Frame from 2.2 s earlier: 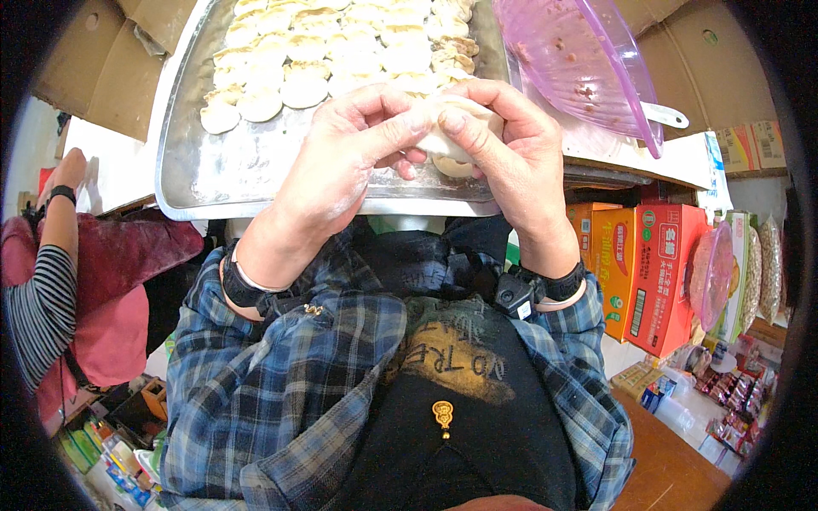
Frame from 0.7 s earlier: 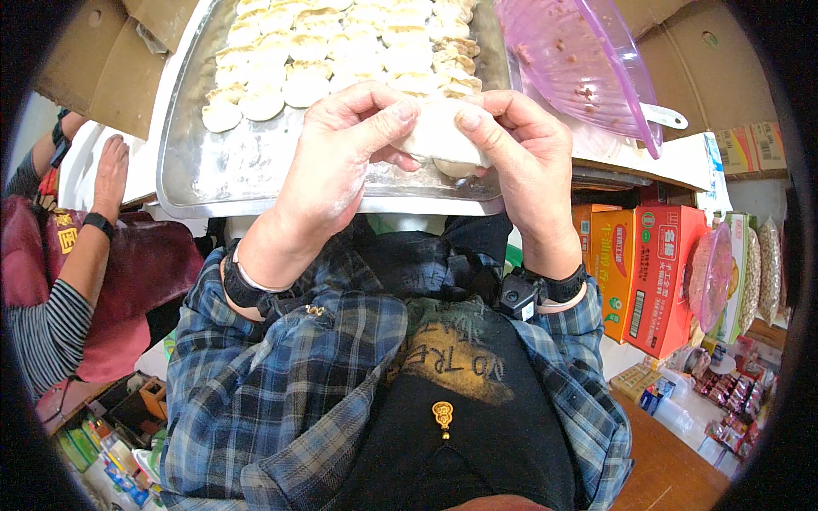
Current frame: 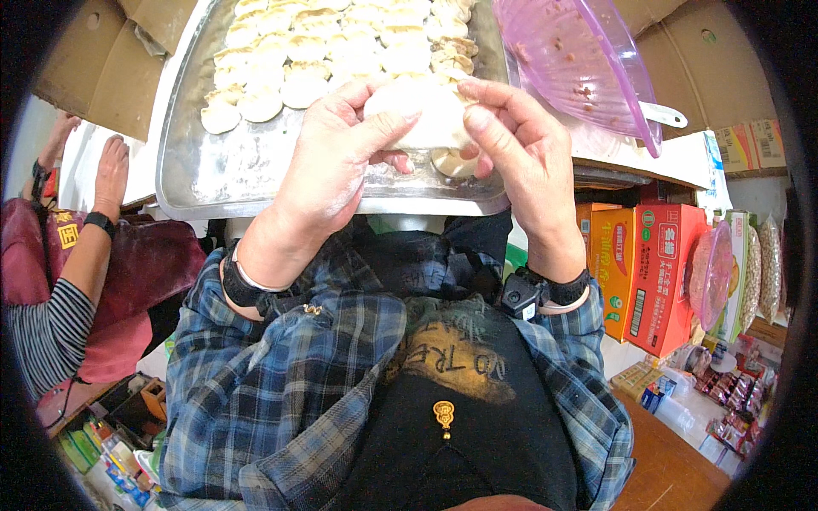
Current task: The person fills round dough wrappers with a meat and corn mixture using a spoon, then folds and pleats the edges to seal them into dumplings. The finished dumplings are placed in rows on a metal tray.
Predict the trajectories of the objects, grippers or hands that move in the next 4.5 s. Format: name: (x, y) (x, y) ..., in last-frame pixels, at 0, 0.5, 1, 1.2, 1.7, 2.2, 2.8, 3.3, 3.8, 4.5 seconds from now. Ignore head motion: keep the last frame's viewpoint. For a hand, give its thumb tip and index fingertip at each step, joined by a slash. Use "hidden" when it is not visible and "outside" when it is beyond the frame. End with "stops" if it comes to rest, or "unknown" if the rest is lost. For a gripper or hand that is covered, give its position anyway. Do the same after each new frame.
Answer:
white dough dumpling: (422, 115) (426, 131) (435, 142) (447, 133) (461, 131) (468, 137) (469, 158) (457, 146) (437, 111) (438, 120)
left hand: (414, 106)/(422, 92) (419, 118)/(432, 113) (431, 133)/(441, 126) (419, 115)/(430, 116) (425, 132)/(429, 122) (417, 126)/(421, 117) (438, 158)/(443, 148) (434, 132)/(445, 127) (403, 104)/(420, 99) (408, 113)/(431, 96)
right hand: (466, 117)/(461, 103) (464, 125)/(461, 106) (462, 132)/(456, 121) (469, 122)/(461, 112) (467, 109)/(460, 104) (453, 121)/(453, 112) (451, 150)/(448, 109) (453, 131)/(453, 104) (481, 116)/(478, 90) (462, 108)/(456, 98)

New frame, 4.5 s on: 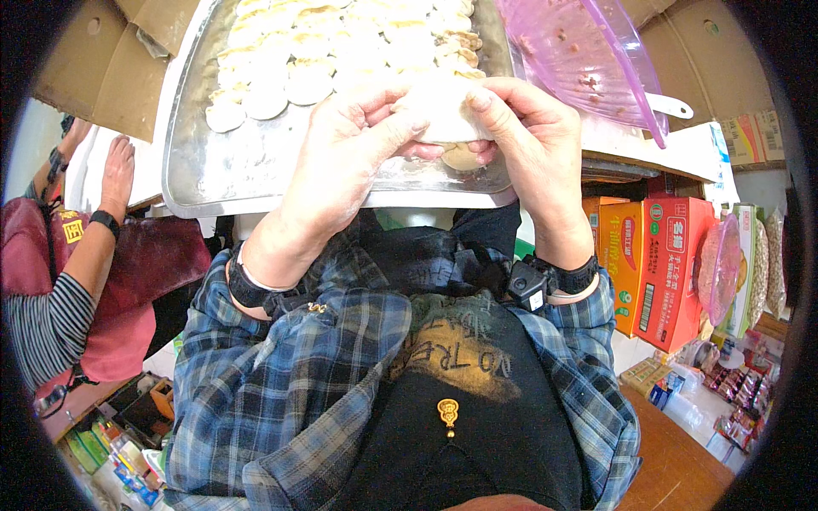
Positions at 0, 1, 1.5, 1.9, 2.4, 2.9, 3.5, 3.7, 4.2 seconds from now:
white dough dumpling: (444, 112) (436, 131) (434, 134) (438, 136) (446, 127) (436, 125) (438, 138) (437, 139) (449, 146)
left hand: (413, 106)/(436, 89) (421, 109)/(437, 111) (421, 114)/(436, 115) (420, 114)/(435, 115) (425, 113)/(437, 103) (416, 102)/(426, 101) (422, 110)/(430, 108) (430, 119)/(439, 114) (443, 138)/(448, 131)
right hand: (468, 100)/(461, 90) (448, 128)/(451, 112) (459, 135)/(459, 122) (461, 132)/(461, 114) (472, 123)/(473, 108) (464, 122)/(465, 110) (460, 140)/(455, 122) (454, 137)/(453, 121) (468, 125)/(467, 108)

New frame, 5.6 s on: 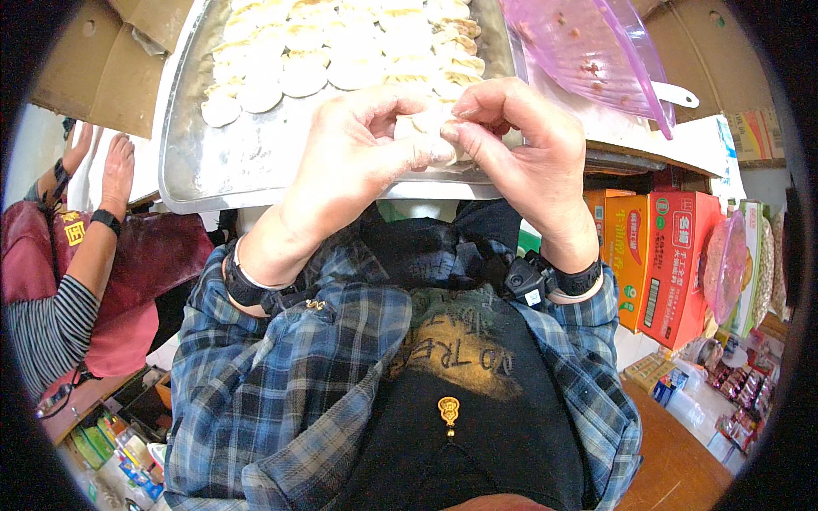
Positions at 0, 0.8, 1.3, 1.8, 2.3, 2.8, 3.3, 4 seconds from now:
white dough dumpling: (428, 135) (438, 127) (440, 128) (425, 117) (426, 127) (420, 140) (433, 122) (430, 138)
left hand: (442, 140)/(443, 121) (423, 106)/(430, 98) (429, 114)/(434, 101) (417, 104)/(423, 89) (432, 120)/(435, 102) (429, 120)/(432, 116) (413, 100)/(422, 89) (424, 117)/(429, 112)
right hand: (454, 127)/(461, 112) (457, 119)/(458, 101) (456, 109)/(454, 95) (462, 105)/(461, 101) (455, 113)/(461, 107) (447, 120)/(448, 109) (450, 110)/(451, 101) (445, 113)/(448, 103)

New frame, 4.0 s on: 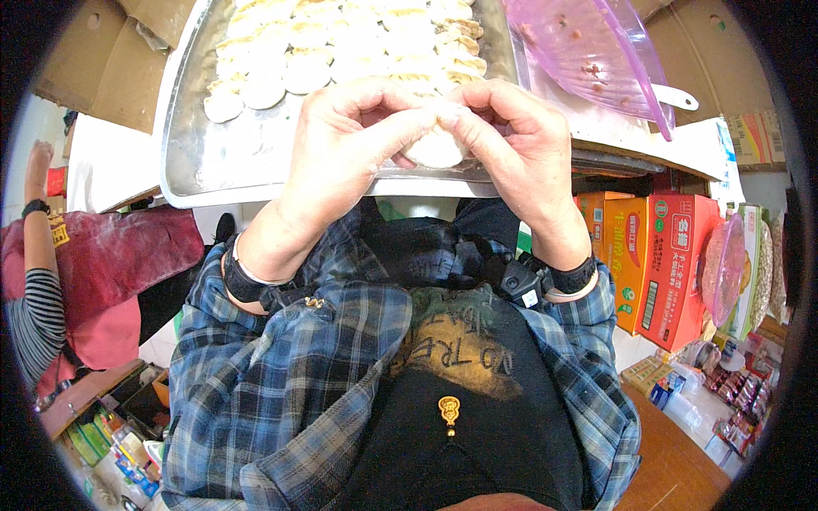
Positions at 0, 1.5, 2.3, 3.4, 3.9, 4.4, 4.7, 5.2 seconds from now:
white dough dumpling: (433, 137) (428, 123) (433, 108) (430, 108) (431, 112) (413, 105) (296, 77) (396, 125)
left hand: (428, 115)/(433, 110) (441, 139)/(444, 79) (433, 128)/(440, 76) (433, 128)/(432, 72) (439, 130)/(435, 70) (438, 146)/(431, 78) (335, 120)/(319, 55) (373, 152)/(393, 103)
right hand: (449, 111)/(452, 102) (419, 94)/(424, 83) (463, 86)/(459, 66) (461, 74)/(456, 56) (423, 65)/(424, 58) (486, 45)/(470, 35) (538, 84)/(525, 78) (567, 130)/(552, 119)

